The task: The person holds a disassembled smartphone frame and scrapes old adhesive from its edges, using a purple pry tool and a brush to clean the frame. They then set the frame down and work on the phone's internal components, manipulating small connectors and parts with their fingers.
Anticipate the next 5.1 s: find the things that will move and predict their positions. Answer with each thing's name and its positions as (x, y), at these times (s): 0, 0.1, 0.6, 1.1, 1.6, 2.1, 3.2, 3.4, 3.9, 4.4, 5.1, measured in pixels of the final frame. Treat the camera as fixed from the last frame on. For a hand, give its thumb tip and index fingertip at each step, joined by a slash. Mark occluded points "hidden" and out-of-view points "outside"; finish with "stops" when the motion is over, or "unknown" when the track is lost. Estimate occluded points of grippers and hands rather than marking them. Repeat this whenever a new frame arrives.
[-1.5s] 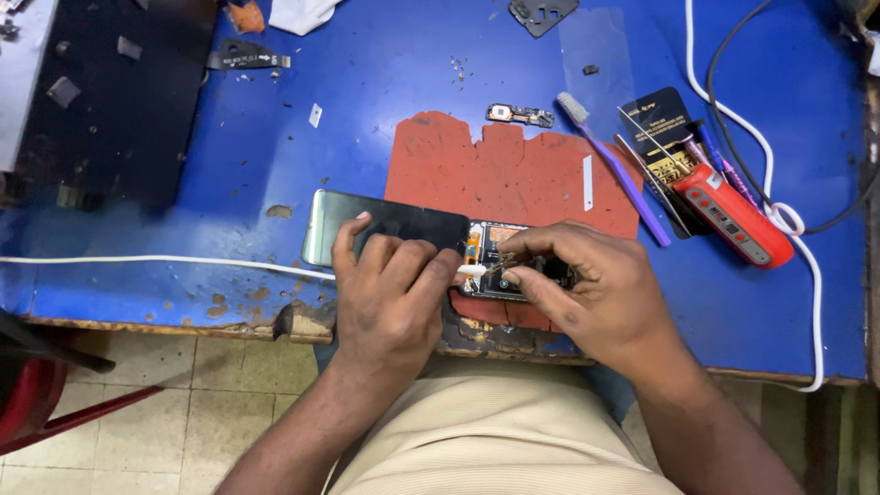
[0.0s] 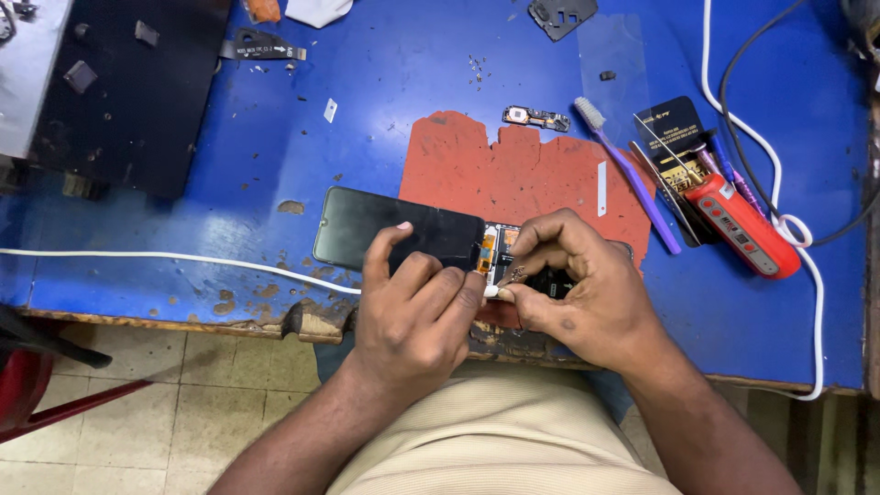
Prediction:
white charging cable: (213, 260) (215, 259) (229, 255) (241, 259) (244, 258) (241, 250) (180, 271) (203, 266) (207, 257) (213, 258) (230, 250)
small charging port board: (512, 276) (513, 275) (514, 285) (520, 301) (526, 304) (517, 302) (523, 289) (521, 300) (518, 302) (505, 305) (504, 294)
left hand: (462, 303)/(476, 273) (463, 298)/(477, 270) (470, 299)/(486, 268) (493, 304)/(495, 281) (496, 312)/(503, 287) (501, 312)/(508, 284) (480, 301)/(498, 274) (475, 306)/(495, 285) (479, 307)/(502, 285) (477, 309)/(496, 295) (467, 283)/(485, 262)
right hand: (513, 293)/(520, 250) (515, 289)/(522, 249) (516, 294)/(521, 254) (529, 311)/(532, 295) (544, 300)/(532, 260) (526, 306)/(517, 253) (547, 289)/(561, 253) (543, 293)/(559, 254) (535, 294)/(554, 254) (514, 302)/(530, 258) (622, 268)/(635, 256)

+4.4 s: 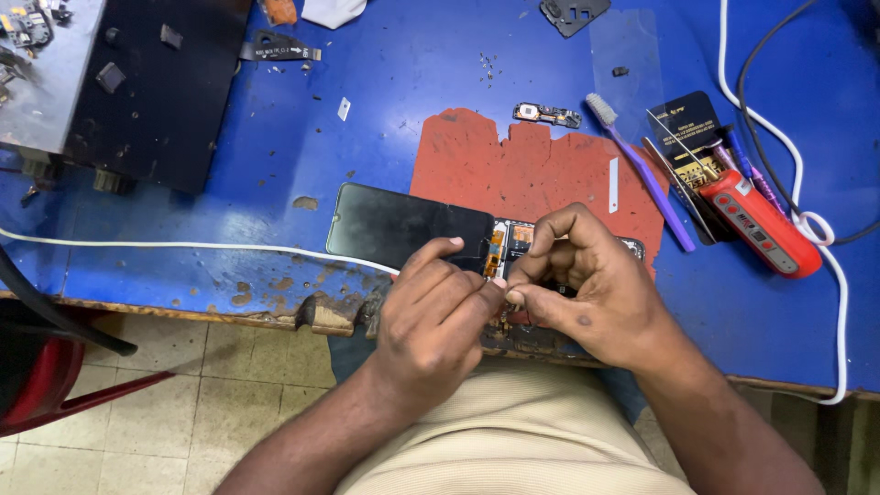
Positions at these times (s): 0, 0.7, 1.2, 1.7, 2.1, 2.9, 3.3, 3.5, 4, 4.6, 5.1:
white charging cable: (227, 246) (243, 239) (298, 237) (325, 235) (326, 231) (305, 233) (294, 241) (286, 243) (282, 254) (270, 264) (263, 262)
small charging port board: (510, 297) (509, 285) (523, 264) (523, 267) (525, 263) (522, 264) (516, 269) (511, 270) (517, 281) (531, 306) (520, 302)
left hand: (481, 300)/(499, 285) (473, 274)/(489, 254) (484, 255)/(501, 233) (494, 258)/(505, 235) (499, 255)/(506, 234) (490, 257)/(502, 236) (484, 260)/(499, 247) (478, 264)/(494, 249) (480, 270)/(494, 265) (489, 295)/(505, 280) (474, 297)/(500, 282)
right hand: (519, 294)/(535, 251) (629, 262)/(641, 249) (674, 261)/(681, 251) (632, 309)/(623, 286) (633, 304)/(621, 284) (629, 276)/(613, 241) (625, 273)/(614, 242) (624, 271)/(613, 242) (630, 276)/(634, 258) (568, 289)/(561, 257) (530, 299)/(505, 256)

